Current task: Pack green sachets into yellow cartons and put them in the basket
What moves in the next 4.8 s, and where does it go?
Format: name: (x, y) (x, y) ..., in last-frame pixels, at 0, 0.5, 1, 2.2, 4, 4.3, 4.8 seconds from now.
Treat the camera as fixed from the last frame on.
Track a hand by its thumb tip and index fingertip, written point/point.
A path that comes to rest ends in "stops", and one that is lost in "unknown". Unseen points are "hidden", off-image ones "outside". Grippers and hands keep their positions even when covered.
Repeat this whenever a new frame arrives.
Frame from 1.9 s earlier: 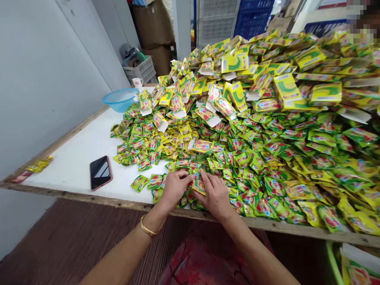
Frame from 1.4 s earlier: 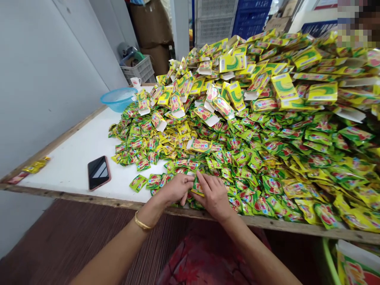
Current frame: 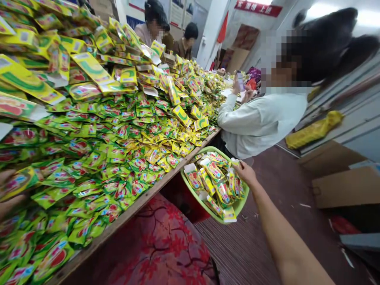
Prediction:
yellow carton: hidden (85, 202) (95, 204) (62, 208) (28, 222) (38, 240) (33, 240)
small bunch of sachets: hidden hidden hidden outside hidden outside (13, 227)
right hand: (234, 165)/(237, 163) (165, 183)/(165, 160) (114, 204)/(105, 188) (75, 212)/(72, 184) (54, 227)/(39, 191) (66, 227)/(40, 204) (52, 238)/(31, 211)

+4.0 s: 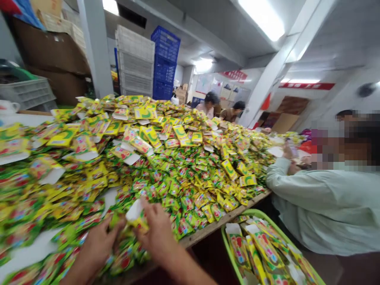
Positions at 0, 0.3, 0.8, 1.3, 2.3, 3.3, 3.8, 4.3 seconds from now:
yellow carton: (138, 218) (143, 234) (143, 232) (139, 240) (144, 235) (141, 234) (145, 244) (181, 250)
small bunch of sachets: hidden (127, 210) (130, 218) (134, 222) (136, 222) hidden hidden hidden
right hand: (138, 230)/(144, 199) (144, 235)/(143, 209) (138, 239)/(139, 211) (134, 246)/(140, 210) (141, 240)/(148, 207) (133, 250)/(142, 215) (139, 258)/(146, 222) (168, 263)/(176, 228)

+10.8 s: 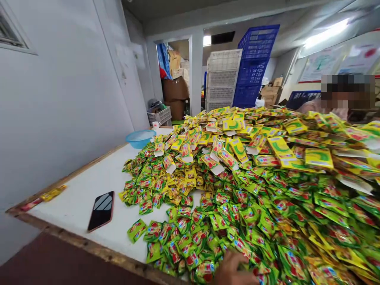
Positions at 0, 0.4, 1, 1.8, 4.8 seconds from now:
yellow carton: (169, 163) (167, 160) (247, 270) (231, 250) (240, 258)

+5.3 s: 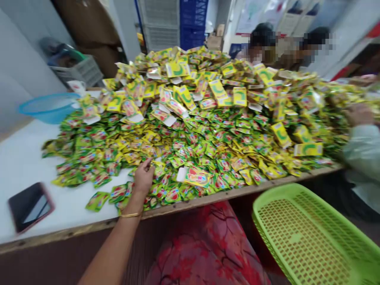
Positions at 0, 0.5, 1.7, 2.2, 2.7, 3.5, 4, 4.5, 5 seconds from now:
yellow carton: (194, 176) (194, 176) hidden (177, 180) (178, 182) (177, 181) hidden hidden hidden
small bunch of sachets: (156, 167) (157, 164) (170, 175) (162, 164) (170, 172) hidden hidden hidden hidden
left hand: (154, 166)/(153, 159) (155, 161)/(155, 153) (165, 172)/(164, 168) (158, 162)/(157, 155) (170, 174)/(177, 171) (171, 176)/(173, 182) (135, 161)/(140, 155) (150, 168)/(150, 169) (151, 170)/(152, 167)

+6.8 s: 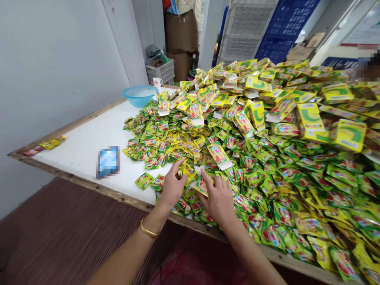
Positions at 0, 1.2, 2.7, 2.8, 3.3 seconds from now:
left hand: (187, 175)/(187, 163) (200, 181)/(204, 175) (201, 161)/(201, 156) (199, 161)/(200, 160) (211, 179)/(210, 168)
right hand: (198, 189)/(202, 171) (202, 191)/(211, 175) (312, 272)/(334, 258) (284, 238)/(293, 220) (215, 157)/(220, 141)

